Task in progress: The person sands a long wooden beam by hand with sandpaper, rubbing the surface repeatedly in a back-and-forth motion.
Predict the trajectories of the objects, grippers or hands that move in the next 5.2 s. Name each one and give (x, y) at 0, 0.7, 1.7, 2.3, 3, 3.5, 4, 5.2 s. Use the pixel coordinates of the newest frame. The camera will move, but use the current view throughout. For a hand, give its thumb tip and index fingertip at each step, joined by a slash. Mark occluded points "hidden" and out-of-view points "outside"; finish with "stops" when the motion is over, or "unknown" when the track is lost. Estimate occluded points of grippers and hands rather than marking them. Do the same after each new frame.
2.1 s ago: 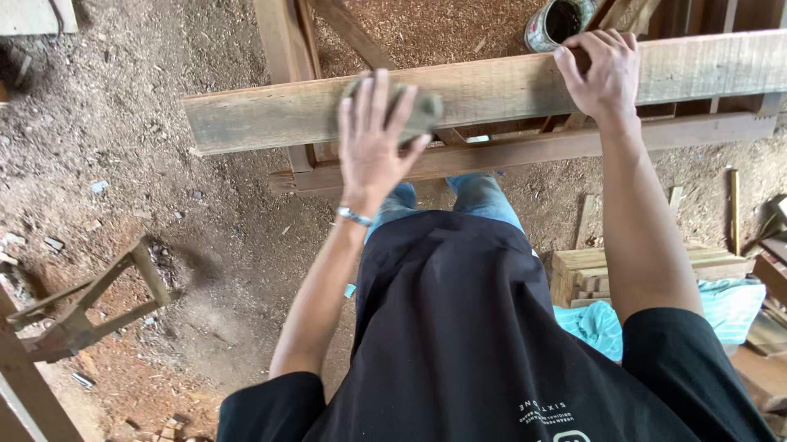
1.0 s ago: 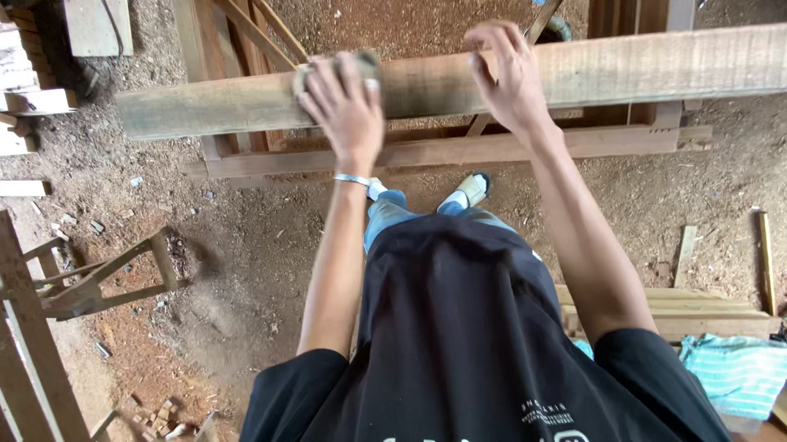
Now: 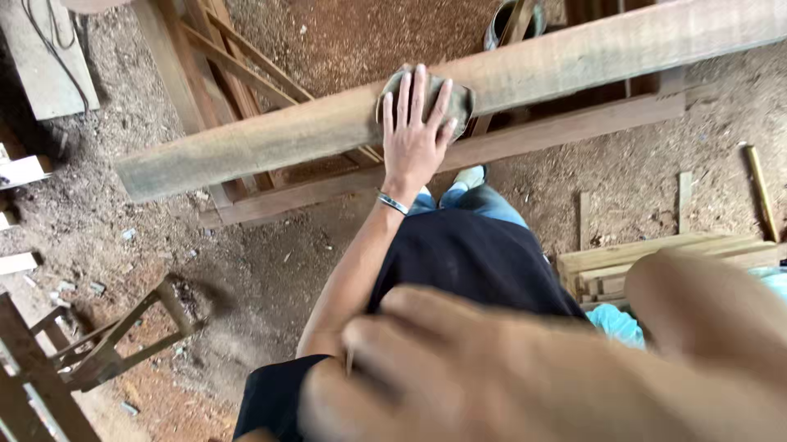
folded piece of sandpaper: (425, 106) (323, 122) (444, 91) (446, 85) (447, 90) (354, 108) (327, 134) (335, 132)
left hand: (453, 120)/(448, 79) (354, 118)/(327, 91) (476, 93)/(453, 61) (482, 80)/(455, 53) (480, 92)/(459, 61) (385, 98)/(353, 81) (358, 131)/(332, 106) (365, 134)/(345, 105)
right hand: (394, 387)/(358, 333) (669, 174)/(638, 163) outside outside outside outside (553, 28)/outside (480, 33)/(494, 45)

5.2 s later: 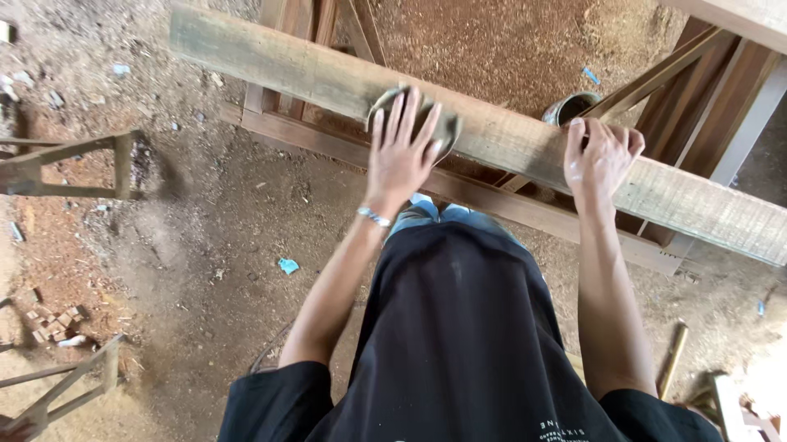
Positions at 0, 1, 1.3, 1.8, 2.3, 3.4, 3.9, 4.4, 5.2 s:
folded piece of sandpaper: (413, 122) (338, 82) (406, 120) (318, 84) (245, 49) (340, 77) (374, 88) (436, 114) (495, 138)
left hand: (438, 140)/(437, 105) (369, 85)/(346, 54) (433, 144)/(438, 104) (354, 100)/(333, 57) (269, 60)/(255, 22) (368, 96)/(353, 51) (311, 76)/(319, 57) (327, 68)/(325, 31) (325, 69)/(324, 35)
right hand: (582, 119)/(583, 134) (580, 121)/(580, 140) (594, 134)/(593, 140) (617, 235)/(632, 232) (487, 289)/(499, 291) (390, 122)/(395, 100) (360, 86)/(386, 52) (405, 103)/(431, 74) (472, 111)/(513, 92)

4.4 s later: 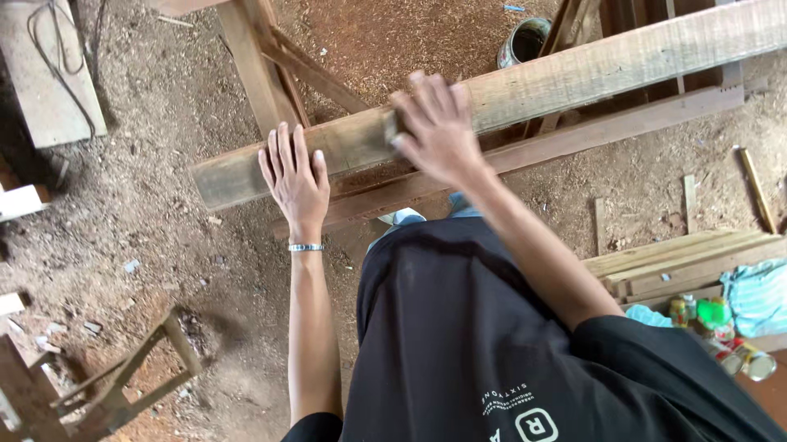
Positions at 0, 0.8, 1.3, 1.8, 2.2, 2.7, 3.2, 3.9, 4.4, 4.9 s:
folded piece of sandpaper: (425, 120) (486, 103) (504, 96) (496, 93) (492, 95) (484, 92) (478, 95) (490, 98) (510, 85) (537, 101)
left hand: (316, 151)/(295, 124) (314, 152)/(296, 127) (315, 149)/(295, 124) (313, 148)/(293, 125) (312, 150)/(293, 127) (310, 153)/(291, 130) (307, 154)/(288, 131) (305, 152)/(286, 130) (309, 153)/(291, 131) (397, 123)/(388, 104)
right hand: (395, 131)/(399, 92) (452, 96)/(474, 55) (447, 101)/(491, 45) (438, 100)/(475, 44) (437, 106)/(470, 49) (430, 101)/(457, 42) (423, 101)/(452, 46) (429, 107)/(472, 44) (455, 112)/(497, 54) (499, 115)/(534, 63)

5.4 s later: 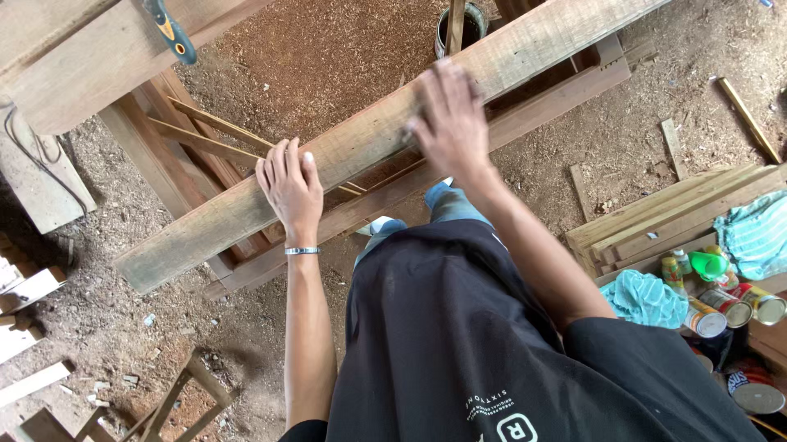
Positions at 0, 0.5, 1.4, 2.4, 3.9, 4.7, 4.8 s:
folded piece of sandpaper: (448, 101) (470, 85) (571, 9) (532, 60) (597, 20) (584, 28) (589, 36)
left hand: (307, 154)/(296, 141) (305, 147)/(309, 152) (306, 147)/(311, 153) (306, 145)/(306, 149) (309, 148)/(309, 151) stops
right hand: (411, 119)/(430, 72) (432, 101)/(463, 48) (535, 17)/outside (497, 71)/(544, 25) (559, 18)/outside (537, 36)/outside (540, 53)/outside

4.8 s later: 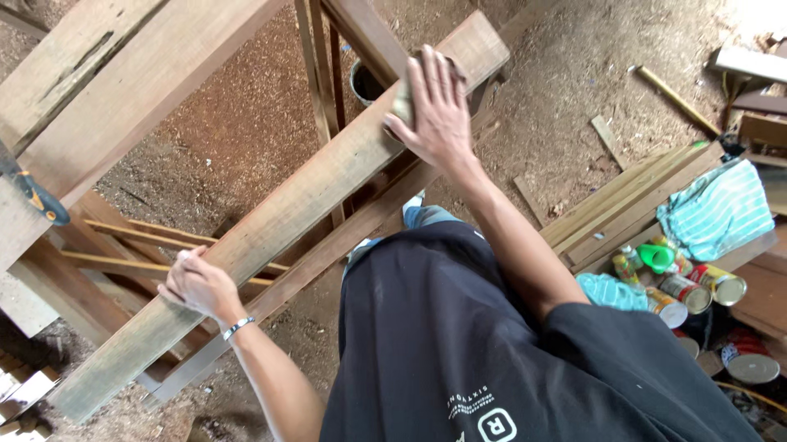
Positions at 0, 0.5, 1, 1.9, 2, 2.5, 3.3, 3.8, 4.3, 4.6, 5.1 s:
folded piece of sandpaper: (428, 88) (454, 84) (453, 92) (456, 87) (479, 68) (476, 66) (450, 104) (473, 96) (482, 80) (439, 104) (425, 118)
left hand: (183, 253)/(206, 249) (181, 263)/(201, 260) (181, 263)/(204, 260) (178, 259)/(203, 256) (180, 259)/(205, 256) (180, 259)/(206, 258) (180, 263)/(205, 262) (183, 263)/(206, 260) (180, 263)/(206, 261) (181, 266)/(207, 263) (185, 268)/(209, 268)
right hand: (388, 113)/(420, 56) (414, 114)/(450, 55) (420, 123)/(447, 64) (424, 117)/(451, 57) (440, 92)/(476, 36) (440, 90)/(483, 32) (429, 122)/(449, 78) (441, 117)/(478, 60) (466, 80)/(491, 38) (418, 120)/(437, 76) (401, 139)/(414, 92)

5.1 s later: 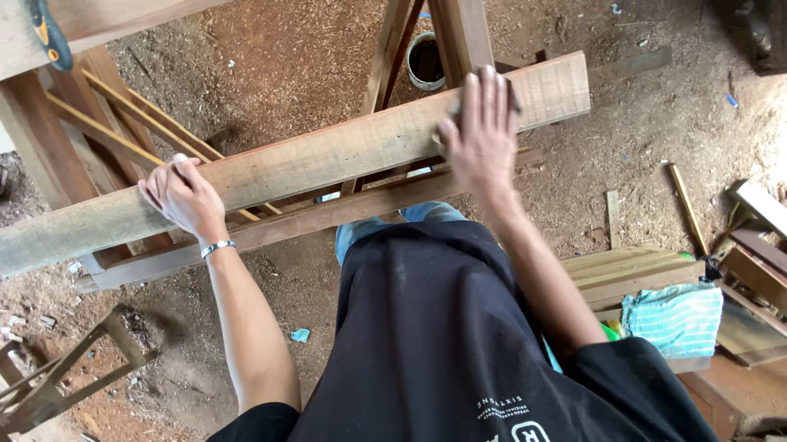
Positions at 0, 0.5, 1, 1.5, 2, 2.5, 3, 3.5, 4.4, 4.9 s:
folded piece of sandpaper: (480, 108) (471, 114) (528, 112) (543, 92) (541, 91) (530, 89) (529, 87) (533, 88) (486, 91) (428, 108)
left hand: (177, 157)/(200, 168) (177, 166)/(201, 174) (178, 157)/(201, 167) (181, 153)/(203, 164) (182, 157)/(204, 165) (180, 155)/(204, 163) (181, 154)/(205, 161) (179, 161)/(205, 169) (177, 170)/(200, 176) (166, 177)/(190, 182)
right hand: (448, 119)/(480, 78) (436, 126)/(470, 82) (489, 128)/(555, 86) (493, 105)/(565, 63) (504, 100)/(572, 53) (475, 100)/(547, 47) (481, 90)/(534, 46) (504, 86)/(542, 56) (457, 93)/(497, 54) (405, 111)/(426, 73)

